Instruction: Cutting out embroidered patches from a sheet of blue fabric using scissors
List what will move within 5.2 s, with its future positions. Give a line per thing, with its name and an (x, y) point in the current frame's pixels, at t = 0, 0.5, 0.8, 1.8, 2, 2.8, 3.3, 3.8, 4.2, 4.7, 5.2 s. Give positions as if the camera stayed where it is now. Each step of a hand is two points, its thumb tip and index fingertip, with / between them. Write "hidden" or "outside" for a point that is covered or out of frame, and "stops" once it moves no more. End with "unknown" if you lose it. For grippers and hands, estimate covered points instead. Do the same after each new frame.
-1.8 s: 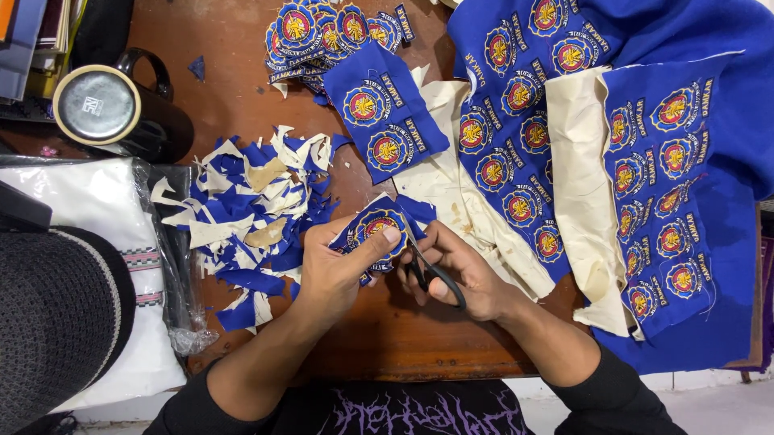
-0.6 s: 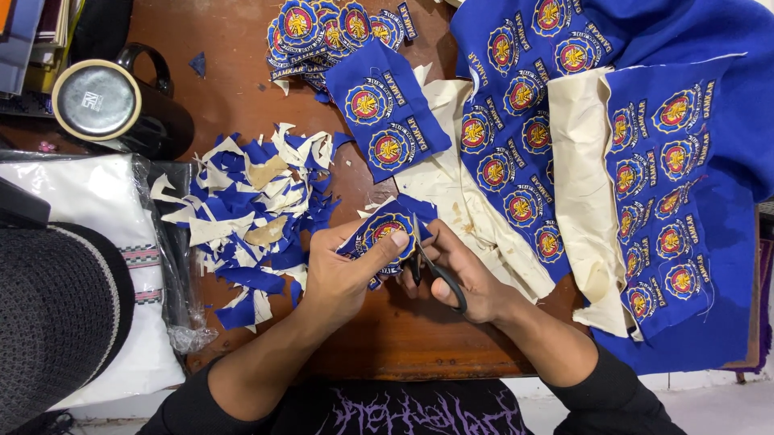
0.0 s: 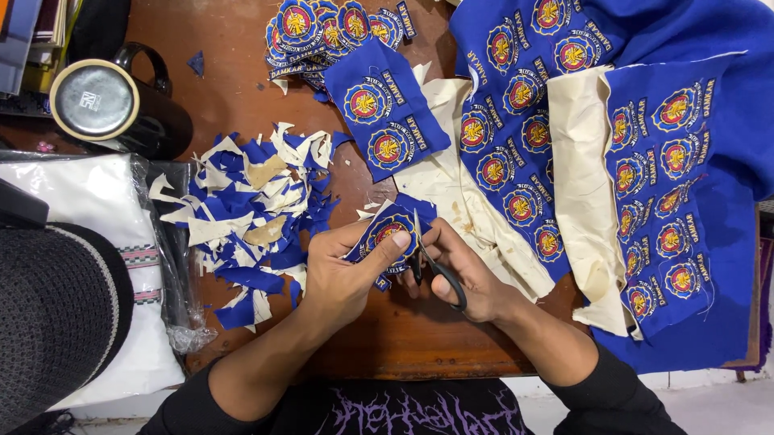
left hand: (422, 238)/(421, 259) (423, 237)/(415, 270) (419, 236)/(410, 268) (397, 226)/(395, 236) (397, 227)/(394, 241) (399, 230)/(393, 252) (397, 227)/(394, 248) (395, 229)/(393, 243) (400, 232)/(399, 238) (398, 233)/(395, 243) (402, 237)/(397, 246)

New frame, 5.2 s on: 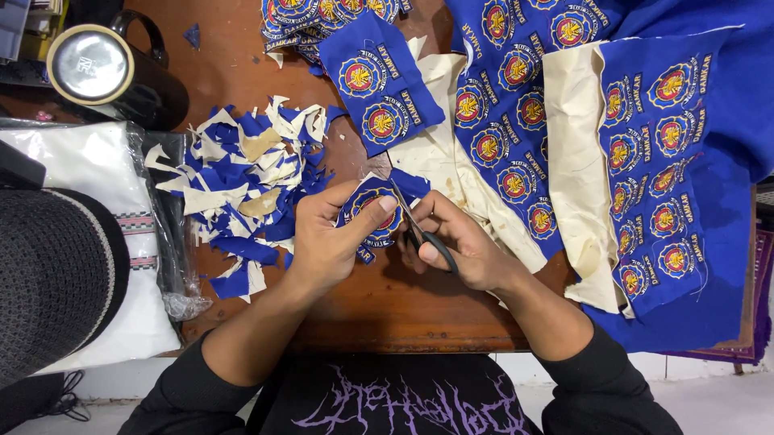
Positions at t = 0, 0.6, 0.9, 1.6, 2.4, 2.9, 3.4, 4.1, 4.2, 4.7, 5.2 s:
left hand: (390, 200)/(386, 210) (391, 203)/(390, 201) (391, 201)/(389, 203) (385, 195)/(387, 205) (387, 199)/(387, 209) (392, 202)/(392, 210) (391, 206)/(393, 215) (394, 204)/(395, 217) stops

